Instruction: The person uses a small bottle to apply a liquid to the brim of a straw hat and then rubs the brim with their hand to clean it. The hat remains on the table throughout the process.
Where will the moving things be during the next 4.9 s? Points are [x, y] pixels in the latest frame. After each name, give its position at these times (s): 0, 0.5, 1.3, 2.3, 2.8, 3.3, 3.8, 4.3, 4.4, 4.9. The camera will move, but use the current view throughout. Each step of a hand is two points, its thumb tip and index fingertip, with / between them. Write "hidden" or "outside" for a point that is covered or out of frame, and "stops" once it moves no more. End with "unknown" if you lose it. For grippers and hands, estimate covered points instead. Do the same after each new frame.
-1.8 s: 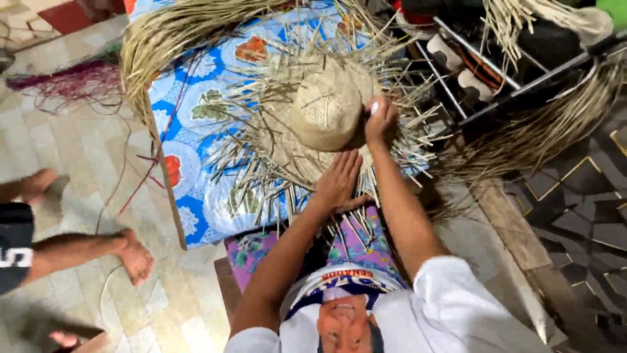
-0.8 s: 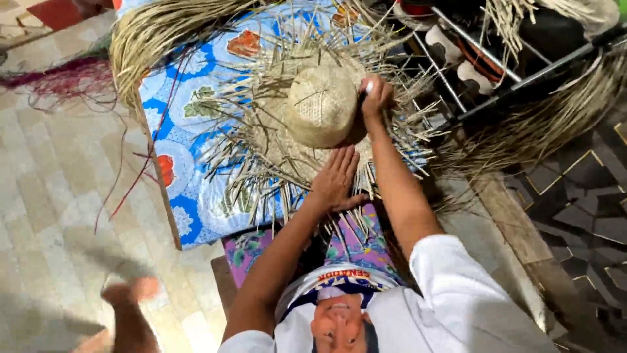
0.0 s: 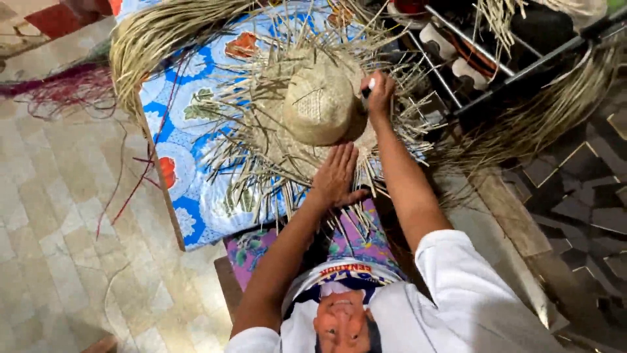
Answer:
small dark bottle with white cap: [368, 89] [374, 119] [377, 88] [368, 137] [367, 105] [369, 85] [379, 100] [379, 126] [375, 110] [374, 109]
right hand: [374, 72]/[364, 90] [383, 101]/[370, 119] [382, 68]/[371, 87] [378, 112]/[363, 130] [373, 88]/[362, 105] [375, 66]/[365, 85] [386, 80]/[373, 98] [386, 103]/[372, 123] [382, 87]/[368, 107] [383, 86]/[369, 105]

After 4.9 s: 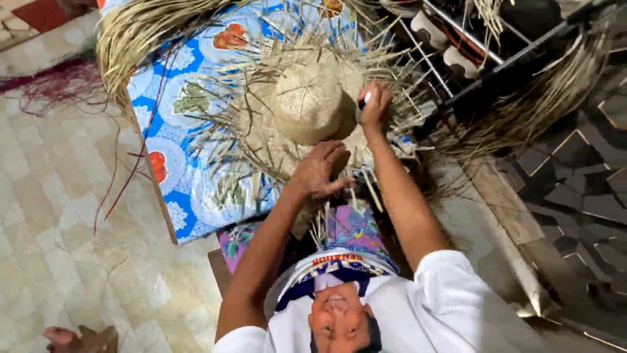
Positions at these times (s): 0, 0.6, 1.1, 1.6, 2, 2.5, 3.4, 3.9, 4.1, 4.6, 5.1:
small dark bottle with white cap: [363, 103] [357, 111] [358, 124] [353, 99] [353, 85] [364, 134] [367, 80] [369, 112] [366, 85] [364, 96] [368, 125]
left hand: [354, 183]/[346, 147] [367, 198]/[355, 152] [365, 198]/[355, 152] [362, 197]/[351, 148] [361, 198]/[353, 149] [363, 199]/[354, 149] [362, 196]/[354, 146] stops
right hand: [371, 80]/[358, 99] [368, 96]/[355, 111] [368, 100]/[356, 118] [363, 84]/[352, 99] [362, 66]/[351, 85] [373, 111]/[360, 130] [372, 61]/[361, 81] [376, 90]/[364, 109] [372, 66]/[362, 86] [371, 76]/[360, 95] [376, 102]/[363, 121]

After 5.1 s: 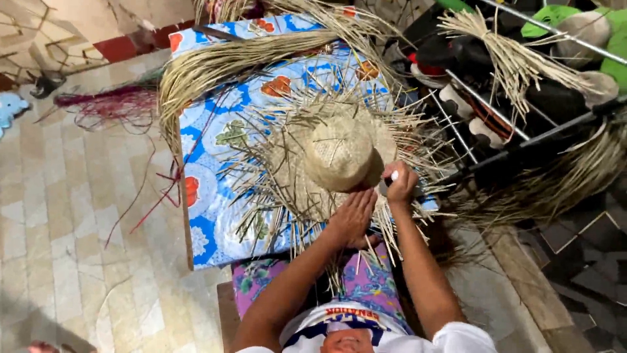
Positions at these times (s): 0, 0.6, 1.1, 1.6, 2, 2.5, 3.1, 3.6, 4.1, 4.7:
small dark bottle with white cap: [390, 179] [390, 174] [391, 149] [380, 139] [382, 169] [382, 160] [389, 153] [392, 149] [389, 174] [393, 177]
right hand: [400, 159]/[386, 175] [400, 155]/[385, 171] [399, 131]/[387, 148] [389, 129]/[382, 138] [393, 152]/[379, 166] [395, 142]/[379, 159] [397, 133]/[384, 150] [399, 132]/[388, 147] [397, 154]/[384, 170] [401, 154]/[387, 171]

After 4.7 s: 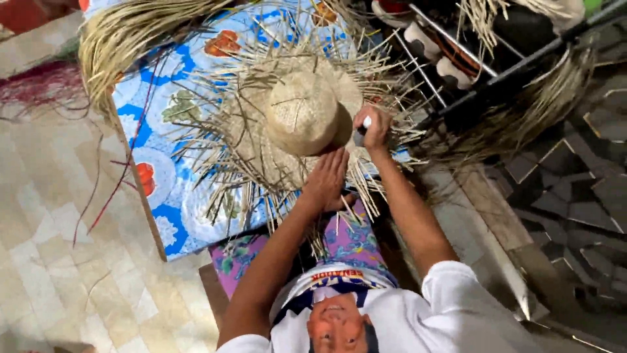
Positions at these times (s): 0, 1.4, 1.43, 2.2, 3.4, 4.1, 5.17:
small dark bottle with white cap: [362, 128] [354, 130] [352, 127] [347, 120] [342, 97] [343, 91] [349, 154]
left hand: [355, 203]/[347, 153] [353, 200]/[347, 152] [353, 200]/[347, 152] [328, 218]/[336, 159] [333, 215]/[340, 160] [337, 217]/[339, 160] [339, 215]/[341, 160]
right hand: [368, 104]/[356, 124] [363, 109]/[349, 126] [363, 107]/[349, 124] [361, 104]/[347, 119] [352, 88]/[341, 100] [355, 80]/[344, 96] [358, 134]/[345, 149]

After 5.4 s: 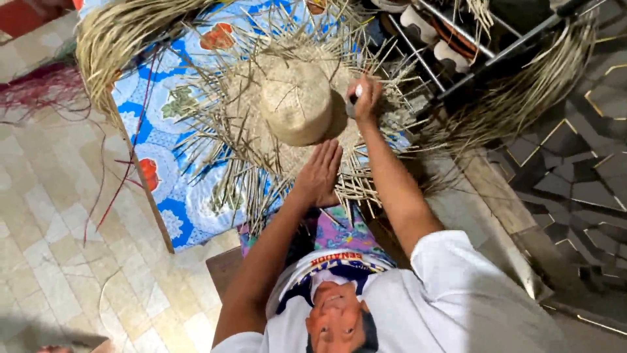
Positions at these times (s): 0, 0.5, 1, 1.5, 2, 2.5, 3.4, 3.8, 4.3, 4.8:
small dark bottle with white cap: [355, 97] [359, 127] [360, 133] [349, 114] [341, 73] [343, 97] [345, 83] [344, 101] [352, 125] [352, 119]
right hand: [363, 77]/[350, 97] [366, 104]/[353, 123] [367, 108]/[354, 128] [356, 91]/[343, 111] [349, 57]/[340, 77] [355, 85]/[348, 96] [349, 68]/[341, 83] [356, 86]/[345, 103] [360, 102]/[347, 121] [360, 97]/[348, 116]

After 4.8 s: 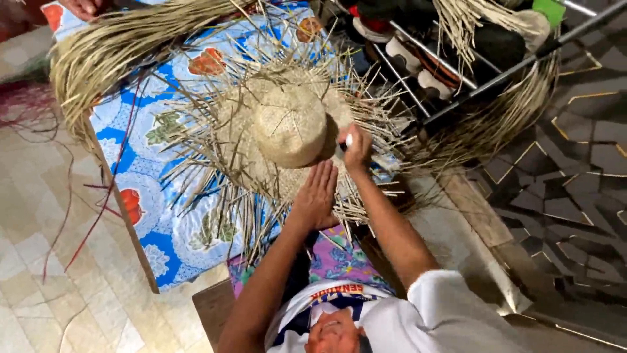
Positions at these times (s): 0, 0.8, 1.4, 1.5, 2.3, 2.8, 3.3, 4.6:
small dark bottle with white cap: [345, 144] [346, 149] [344, 119] [348, 125] [346, 124] [349, 137] [336, 116] [337, 112]
left hand: [338, 225]/[335, 170] [339, 226]/[336, 169] [292, 218]/[299, 178] [289, 243]/[293, 188] [351, 203]/[331, 162] [354, 208]/[329, 165] stops
right hand: [353, 124]/[340, 142] [352, 127]/[340, 144] [351, 99]/[341, 117] [356, 104]/[345, 122] [354, 104]/[341, 120] [359, 120]/[345, 136] [347, 102]/[335, 118] [347, 97]/[336, 112]

